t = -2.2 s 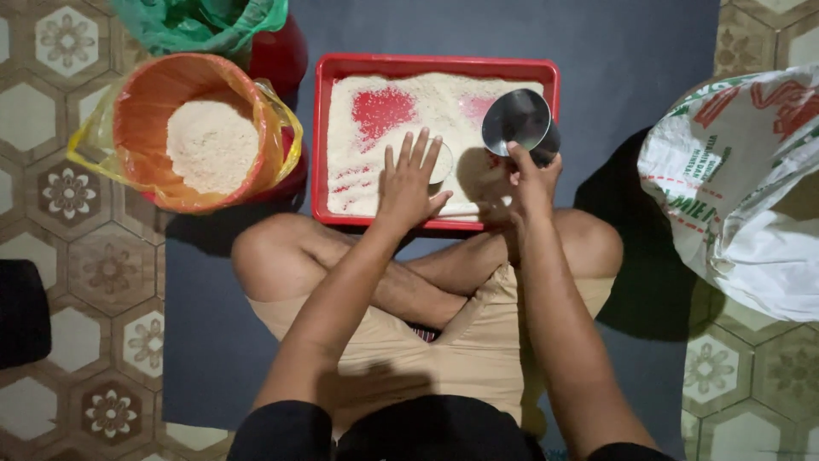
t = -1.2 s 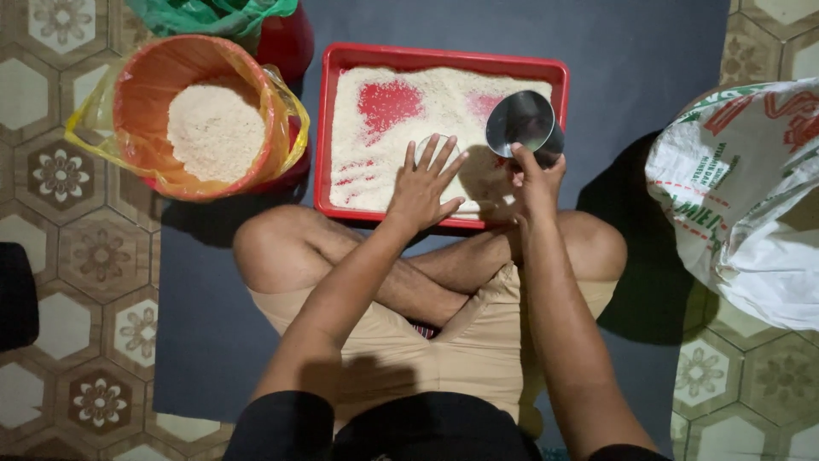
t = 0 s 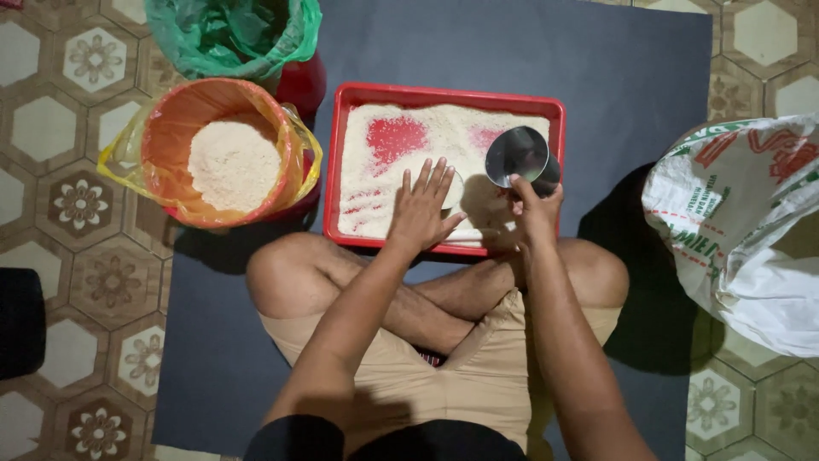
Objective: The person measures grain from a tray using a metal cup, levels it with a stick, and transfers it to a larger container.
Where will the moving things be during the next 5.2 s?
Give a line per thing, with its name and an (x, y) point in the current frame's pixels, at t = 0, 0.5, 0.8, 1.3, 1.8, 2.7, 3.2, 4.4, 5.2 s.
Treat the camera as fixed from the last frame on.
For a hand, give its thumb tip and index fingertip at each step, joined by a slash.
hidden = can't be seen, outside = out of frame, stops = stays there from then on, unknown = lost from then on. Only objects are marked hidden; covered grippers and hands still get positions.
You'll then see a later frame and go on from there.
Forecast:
small metal cup: (452, 190) (445, 186) (419, 161) (240, 121) (213, 135) (218, 129) (217, 129) (386, 193) (407, 163)
large metal cup: (522, 160) (524, 162) (521, 162) (514, 164) (515, 166) (511, 162) (516, 160) (513, 183) (477, 131)
left hand: (464, 217)/(450, 170) (451, 211)/(431, 162) (439, 177)/(394, 132) (245, 124)/(172, 106) (184, 118)/(170, 117) (182, 144)/(197, 118) (187, 145)/(198, 120) (411, 197)/(365, 177) (425, 176)/(387, 164)
right hand: (515, 175)/(541, 178) (515, 176)/(545, 179) (515, 175)/(544, 177) (517, 182)/(539, 173) (515, 176)/(546, 177) (517, 181)/(539, 169) (519, 179)/(545, 173) (490, 204)/(547, 166) (492, 139)/(498, 147)

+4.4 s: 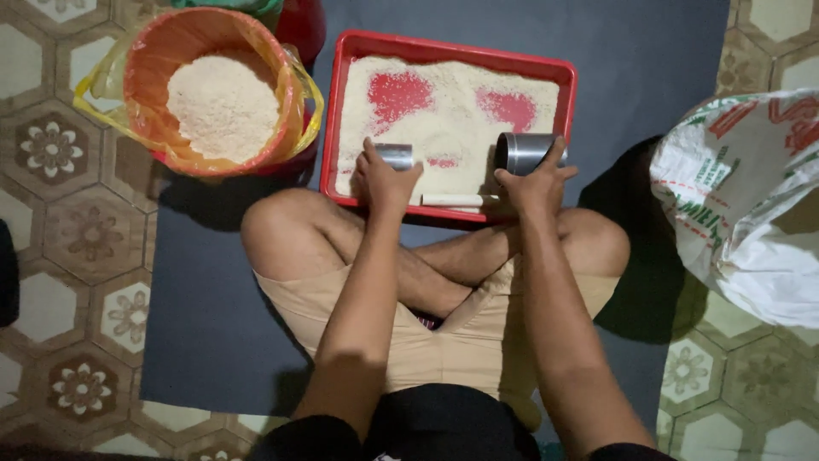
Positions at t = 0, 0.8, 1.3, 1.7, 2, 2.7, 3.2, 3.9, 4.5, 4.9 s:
small metal cup: (393, 158) (422, 132) (455, 150) (456, 139) (525, 143) (432, 140) (545, 111) (547, 72) (543, 106) (532, 109)
large metal cup: (530, 154) (497, 100) stops
white leveling stick: (459, 200) (459, 200) (459, 200) (459, 200) (459, 200) (468, 203) (474, 206) (458, 209) (354, 140) (351, 120)
left hand: (415, 163)/(366, 139) (433, 141)/(390, 126) (465, 182)/(436, 125) (460, 159)/(453, 138) (388, 137)/(355, 139) (427, 137)/(424, 120) (465, 189)/(460, 181) (465, 209)/(463, 201) (364, 151)/(346, 139) (360, 132)/(344, 119)
right hand: (497, 175)/(559, 139) (503, 105)/(507, 116) (467, 126)/(477, 145) (464, 136)/(477, 138) (507, 146)/(547, 130) (429, 139)/(447, 133) (532, 104)/(568, 95) (522, 102)/(556, 46) (516, 125)/(567, 83) (510, 125)/(556, 85)

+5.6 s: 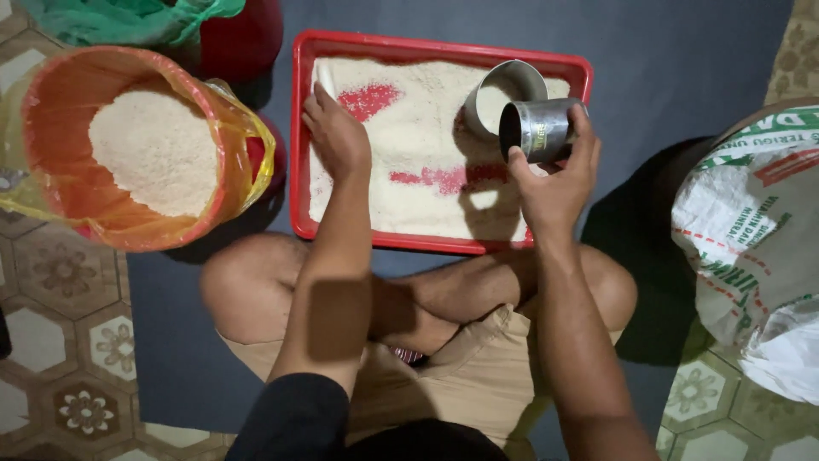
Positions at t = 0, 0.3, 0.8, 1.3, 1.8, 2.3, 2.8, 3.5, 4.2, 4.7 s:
small metal cup: (540, 131) (537, 131) (541, 133) (540, 133) (536, 154) (533, 166) (426, 161) (551, 130) (565, 130) (470, 193)
white leveling stick: (325, 85) (365, 99) (394, 111) (414, 103) (408, 151) (360, 135) stops
left hand: (337, 113)/(317, 85) (372, 100)/(371, 71) (405, 109)/(417, 87) (436, 104)/(447, 84) (423, 166)/(441, 152) (367, 150)/(341, 141) (408, 164)/(406, 148) (389, 178)/(386, 171) (387, 170)/(366, 178) (389, 161)/(367, 178)
right hand: (517, 156)/(574, 105) (515, 157)/(574, 107) (517, 159)/(576, 111) (517, 159)/(580, 111) (520, 185)/(570, 135) (510, 180)/(559, 146) (402, 178)/(439, 147) (531, 153)/(590, 109) (535, 155)/(575, 98) (442, 205)/(494, 179)

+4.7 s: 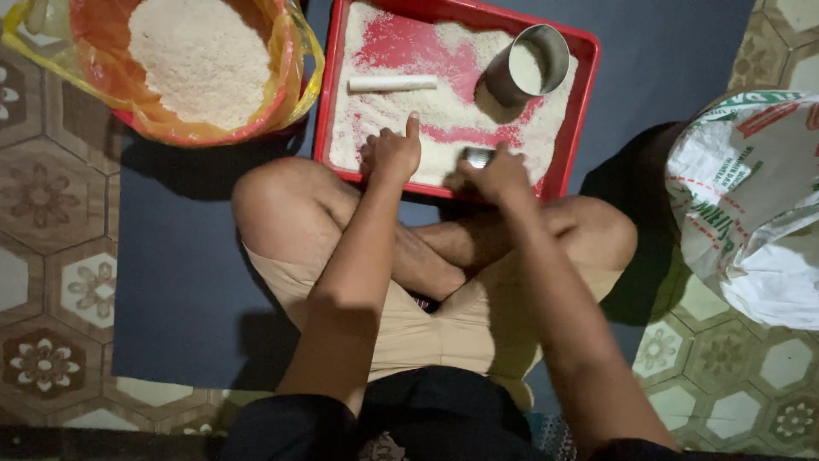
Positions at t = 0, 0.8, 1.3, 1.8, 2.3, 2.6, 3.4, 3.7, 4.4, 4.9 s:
small metal cup: (477, 160) (481, 129) (586, 53) (536, 85) (448, 128) (448, 128) (457, 119) (460, 129) (467, 138) (467, 138)
large metal cup: (529, 67) (529, 67) (529, 67) (529, 67) (529, 67) (528, 70) (562, 109) (537, 110) stops
white leveling stick: (392, 83) (392, 83) (392, 83) (402, 82) (401, 85) (405, 88) (392, 102) (392, 102) (390, 98) (386, 98)
left hand: (417, 113)/(385, 138) (424, 110)/(431, 107) (412, 116)/(406, 112) (377, 95)/(379, 79) (387, 113)/(380, 100) (404, 117)/(385, 94) (446, 159)/(447, 136) (448, 157)/(443, 140) (392, 152)/(392, 142) (395, 155)/(382, 127)
right hand: (456, 164)/(500, 148) (492, 128)/(509, 126) (548, 79)/(607, 25) (527, 100)/(578, 61) (510, 83)/(507, 106) (523, 95)/(524, 96) (549, 122)/(551, 126) (519, 136)/(553, 118) (501, 139)/(583, 109) (487, 143)/(580, 110)

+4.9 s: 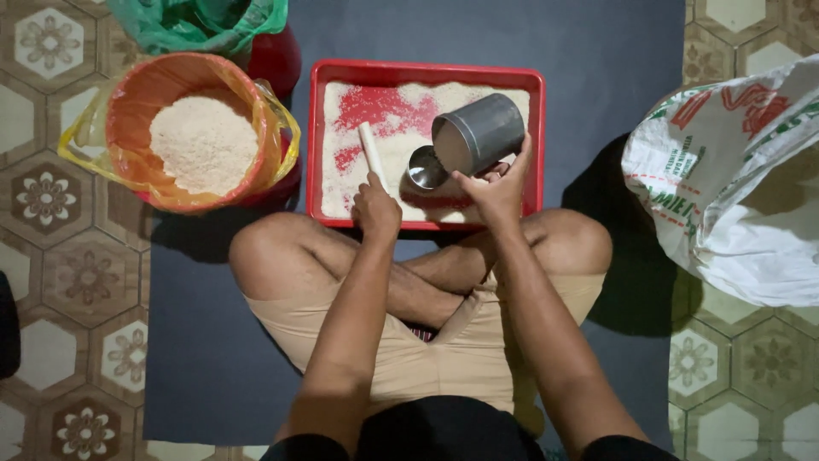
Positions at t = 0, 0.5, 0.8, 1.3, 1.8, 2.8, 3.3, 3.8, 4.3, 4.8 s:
large metal cup: (479, 134) (477, 131) (474, 132) (475, 132) (474, 129) (466, 134) (460, 135) (484, 123) (528, 128) (524, 131)
white leveling stick: (372, 156) (372, 161) (376, 165) (383, 161) (385, 164) (386, 174) (388, 170) (392, 165) (452, 179) (440, 172)
left hand: (387, 201)/(373, 179) (387, 196)/(376, 190) (395, 199)/(376, 192) (401, 195)/(383, 191) (400, 193)/(387, 185) (403, 193)/(386, 171) (398, 190)/(390, 172) (395, 186)/(387, 173) (432, 206)/(423, 191) (429, 198)/(411, 185)
right hand: (456, 176)/(530, 137) (455, 177)/(527, 129) (458, 178)/(525, 128) (456, 178)/(525, 130) (452, 176)/(523, 126) (453, 183)/(512, 128) (453, 186)/(509, 133) (463, 169)/(536, 131) (492, 152)/(569, 150) (496, 150)/(565, 151)

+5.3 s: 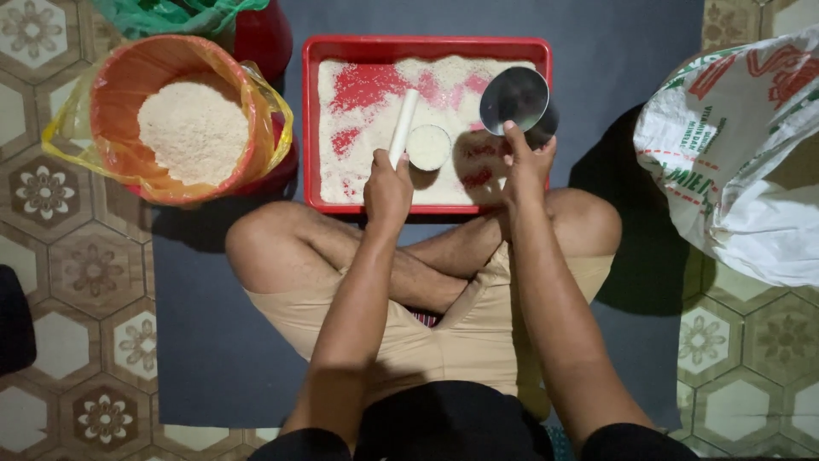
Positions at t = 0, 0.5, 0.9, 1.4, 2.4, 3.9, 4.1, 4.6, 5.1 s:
small metal cup: (427, 147) (427, 147) (427, 147) (429, 149) (153, 108) (158, 110) (192, 94) (361, 138) (370, 155)
large metal cup: (518, 105) (516, 104) (520, 100) (515, 105) (503, 113) (508, 110) (508, 109) (514, 117) (499, 94)
white leveling stick: (402, 128) (427, 143) (453, 170) (439, 198) stops
left hand: (404, 159)/(390, 161) (425, 172)/(411, 173) (445, 193)/(432, 189) (446, 178)/(403, 130) (144, 103)/(81, 96) (131, 124)/(134, 95) (175, 99)/(160, 73) (353, 120)/(330, 133) (406, 165)/(346, 131)
right hand: (506, 118)/(552, 128) (518, 119)/(536, 128) (519, 115)/(529, 124) (516, 119)/(522, 134) (510, 134)/(511, 134) (513, 129)/(511, 130) (513, 129)/(514, 128) (494, 122)/(555, 129) (506, 97)/(507, 120)

